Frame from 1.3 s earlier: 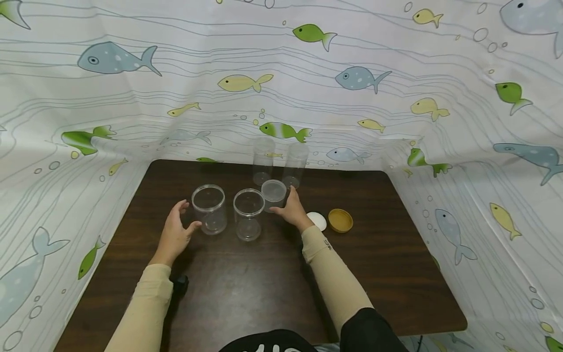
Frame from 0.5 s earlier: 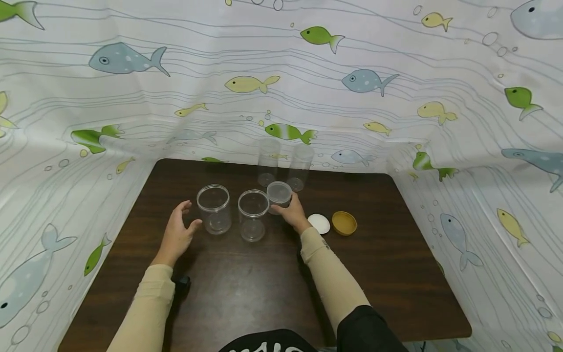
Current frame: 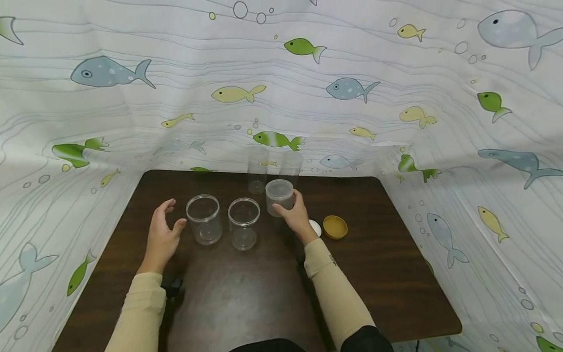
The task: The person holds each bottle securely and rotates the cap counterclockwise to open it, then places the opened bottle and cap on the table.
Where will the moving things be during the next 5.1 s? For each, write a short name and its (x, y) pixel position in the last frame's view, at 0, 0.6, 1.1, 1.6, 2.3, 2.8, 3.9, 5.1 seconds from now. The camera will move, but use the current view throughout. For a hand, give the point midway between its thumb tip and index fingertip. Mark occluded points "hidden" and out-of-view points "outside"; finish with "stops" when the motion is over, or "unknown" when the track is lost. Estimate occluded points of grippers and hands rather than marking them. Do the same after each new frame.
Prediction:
translucent lid of short jar: (280, 190) (281, 185) (271, 193) (264, 193) (263, 195) (266, 197) (262, 199) (261, 202)
left hand: (171, 207) (199, 193) (237, 189) (259, 190) (263, 196) (260, 197) (262, 196) (260, 202)
right hand: (277, 197) (281, 193) (272, 200) (267, 199) (267, 203) (269, 202) (267, 206) (266, 208)

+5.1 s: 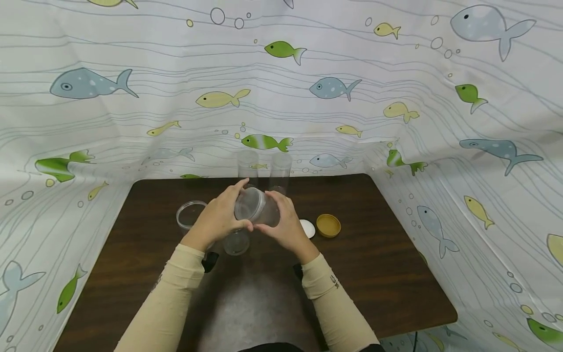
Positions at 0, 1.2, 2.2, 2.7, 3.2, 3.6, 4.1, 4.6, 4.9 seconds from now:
short clear plastic jar: (262, 209) (261, 211) (263, 211) (261, 211) (260, 211) (262, 209) (273, 205) (275, 212) (275, 215)
translucent lid of short jar: (249, 204) (246, 206) (249, 204) (247, 205) (245, 206) (236, 201) (195, 197) (154, 203) (155, 216)
left hand: (248, 204) (248, 207) (239, 195) (248, 206) (248, 205) (237, 198) (196, 196) (153, 200) (151, 214)
right hand: (255, 210) (253, 213) (253, 212) (254, 213) (252, 214) (254, 211) (268, 205) (273, 210) (274, 213)

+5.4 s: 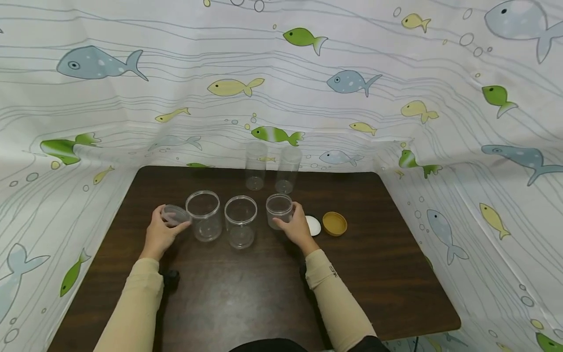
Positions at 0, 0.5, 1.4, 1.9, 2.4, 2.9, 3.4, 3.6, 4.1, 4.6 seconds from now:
translucent lid of short jar: (176, 216) (181, 221) (186, 223) (186, 223) (186, 223) hidden hidden hidden hidden hidden
tall clear plastic bottle: (288, 172) (288, 172) (288, 172) (288, 172) (288, 172) (286, 170) (290, 169) (296, 165) (286, 158) (272, 167)
clear bottle cap: (291, 153) (291, 153) (291, 153) (291, 153) (291, 153) (291, 153) (294, 150) (299, 144) (288, 134) (259, 154)
left hand: (168, 213) (174, 223) (166, 200) (185, 171) (225, 159) (236, 154) (230, 158) (236, 156) (253, 142) (261, 150)
right hand: (278, 211) (275, 214) (285, 203) (286, 181) (293, 162) (287, 165) (289, 161) (294, 155) (283, 148) (265, 166)

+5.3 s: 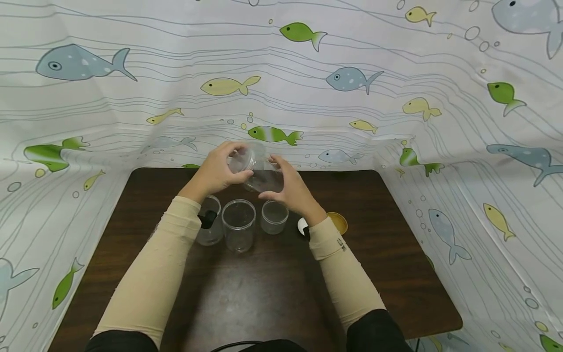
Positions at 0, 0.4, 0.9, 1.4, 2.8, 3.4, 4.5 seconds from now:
tall clear plastic bottle: (265, 177) (269, 186) (267, 180) (264, 182) (264, 187) (266, 193) (261, 180)
clear bottle cap: (241, 161) (242, 166) (239, 165) (234, 167) (237, 173) (242, 178) (233, 172)
left hand: (246, 161) (247, 167) (243, 165) (238, 167) (241, 174) (245, 179) (232, 171)
right hand: (258, 177) (262, 183) (260, 181) (260, 181) (257, 182) (256, 191) (263, 182)

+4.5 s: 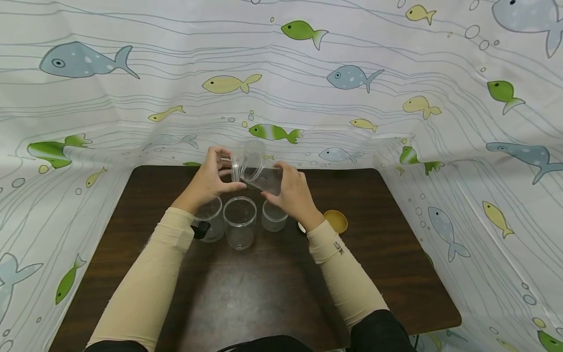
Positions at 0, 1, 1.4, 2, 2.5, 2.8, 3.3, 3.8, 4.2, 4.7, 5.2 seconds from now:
tall clear plastic bottle: (262, 177) (298, 169) (302, 172) (304, 180) stops
clear bottle cap: (235, 169) (217, 164) (205, 161) (191, 157) (186, 174) (189, 186) (199, 199) (201, 204) stops
left hand: (233, 168) (216, 159) (203, 157) (186, 154) (178, 171) (183, 183) (194, 194) (193, 200) (189, 201) (176, 194) (167, 191)
right hand: (264, 179) (292, 169) (298, 173) (303, 177) (303, 180) (302, 183) (302, 184) (302, 184) (303, 184) (308, 176) (283, 155)

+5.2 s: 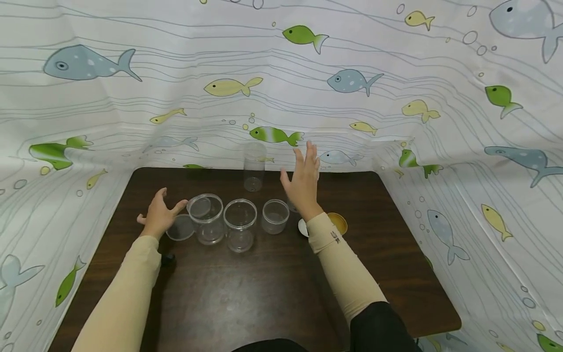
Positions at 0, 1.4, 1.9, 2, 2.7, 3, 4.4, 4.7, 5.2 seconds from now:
tall clear plastic bottle: (254, 168) (253, 170) (254, 174) (252, 169) (256, 167) (250, 174) (251, 185) (252, 185) (251, 189)
clear bottle cap: (255, 149) (254, 152) (252, 152) (251, 146) (244, 146) (235, 162) (218, 184) (221, 183) (222, 187)
left hand: (168, 193) (156, 205) (158, 198) (159, 196) (174, 172) (197, 167) (219, 179) (220, 180) (227, 190)
right hand: (284, 157) (251, 159) (250, 157) (250, 152) (245, 151) (237, 167) (242, 185) (243, 185) (244, 190)

